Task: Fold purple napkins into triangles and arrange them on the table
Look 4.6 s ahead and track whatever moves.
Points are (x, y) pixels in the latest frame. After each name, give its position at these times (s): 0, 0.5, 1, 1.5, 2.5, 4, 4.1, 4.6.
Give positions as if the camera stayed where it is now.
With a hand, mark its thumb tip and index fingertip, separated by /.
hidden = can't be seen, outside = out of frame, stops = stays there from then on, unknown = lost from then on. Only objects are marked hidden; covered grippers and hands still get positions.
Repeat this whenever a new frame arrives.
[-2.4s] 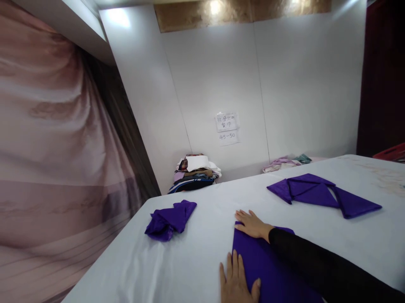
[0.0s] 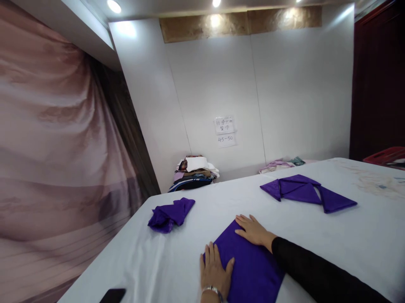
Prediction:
left hand: (231, 259)/(215, 245) (213, 262)/(200, 253) (224, 255)/(209, 244) (223, 255)/(209, 244) (227, 250)/(211, 239) unknown

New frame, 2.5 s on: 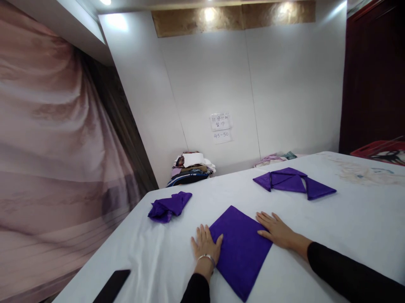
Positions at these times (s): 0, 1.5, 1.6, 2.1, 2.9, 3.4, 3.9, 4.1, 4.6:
purple cloth napkin: (239, 245) (239, 245) (239, 245) (239, 245) (239, 245) (239, 245) (229, 240) (230, 241) (226, 240)
right hand: (260, 232)/(255, 217) (260, 239)/(253, 223) (256, 237)/(249, 220) (213, 240)/(209, 225) (263, 233)/(258, 222) (270, 237)/(265, 224) (268, 240)/(261, 226) stops

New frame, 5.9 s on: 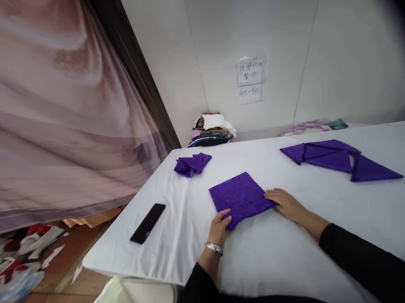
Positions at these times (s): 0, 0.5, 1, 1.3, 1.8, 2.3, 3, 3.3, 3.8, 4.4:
purple cloth napkin: (241, 197) (267, 209) (258, 206) (257, 204) (257, 204) (261, 199) stops
left hand: (233, 215)/(230, 210) (242, 219)/(242, 217) (245, 243)/(243, 236) (237, 236)/(239, 234) (234, 231)/(237, 233) (232, 225)/(235, 227) unknown
right hand: (276, 203)/(263, 199) (302, 224)/(292, 221) (255, 189)/(254, 191) (254, 187)/(252, 188) (254, 187)/(252, 184) (254, 187)/(253, 185) (256, 185)/(253, 182) (271, 182)/(269, 180) (270, 179)/(266, 175) (247, 202)/(240, 189)

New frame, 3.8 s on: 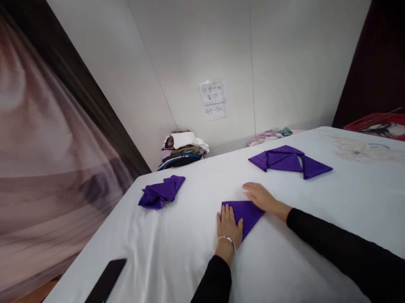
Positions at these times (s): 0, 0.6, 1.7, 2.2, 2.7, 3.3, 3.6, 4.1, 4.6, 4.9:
left hand: (240, 218)/(230, 207) (237, 223)/(231, 209) (233, 256)/(218, 235) (246, 244)/(231, 223) (221, 255)/(207, 240) (246, 242)/(228, 222) unknown
right hand: (245, 194)/(241, 190) (227, 226)/(218, 212) (226, 231)/(218, 213) (227, 227)/(218, 214) (226, 230)/(218, 213) (227, 221)/(218, 212) (233, 212)/(228, 198) (249, 204)/(245, 192) (230, 240)/(222, 219) (231, 242)/(223, 221)

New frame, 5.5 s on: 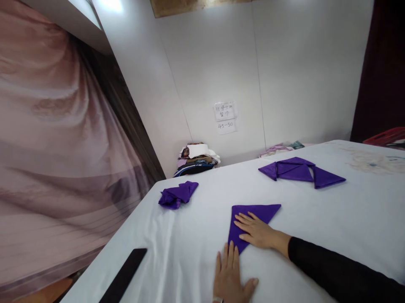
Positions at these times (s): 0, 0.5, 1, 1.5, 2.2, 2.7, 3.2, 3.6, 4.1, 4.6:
left hand: (254, 282)/(237, 249) (256, 242)/(242, 220) (259, 241)/(242, 224) (259, 241)/(242, 224) (255, 259)/(238, 237) (252, 251)/(235, 229) (256, 246)/(242, 227) (255, 250)/(240, 231) stops
right hand: (241, 237)/(234, 222) (242, 236)/(233, 222) (254, 219)/(248, 207) (253, 214)/(248, 201) unknown

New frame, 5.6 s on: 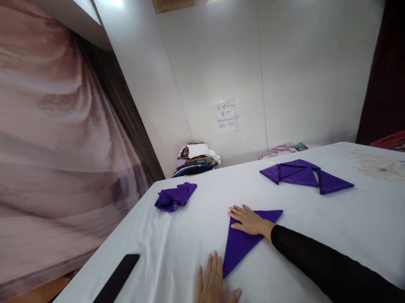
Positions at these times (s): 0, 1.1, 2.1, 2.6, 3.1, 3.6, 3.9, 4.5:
left hand: (232, 282)/(222, 255) (256, 252)/(239, 226) (255, 245)/(239, 224) (255, 248)/(239, 227) (254, 247)/(238, 227) (254, 251)/(238, 230) (245, 270)/(228, 243) (259, 260)/(244, 236)
right hand: (232, 226)/(227, 214) (233, 226)/(228, 214) (236, 224)/(228, 214) (253, 207)/(250, 199) (240, 223)/(234, 211) (251, 216)/(246, 206) (258, 211)/(253, 202) (259, 210)/(256, 201)

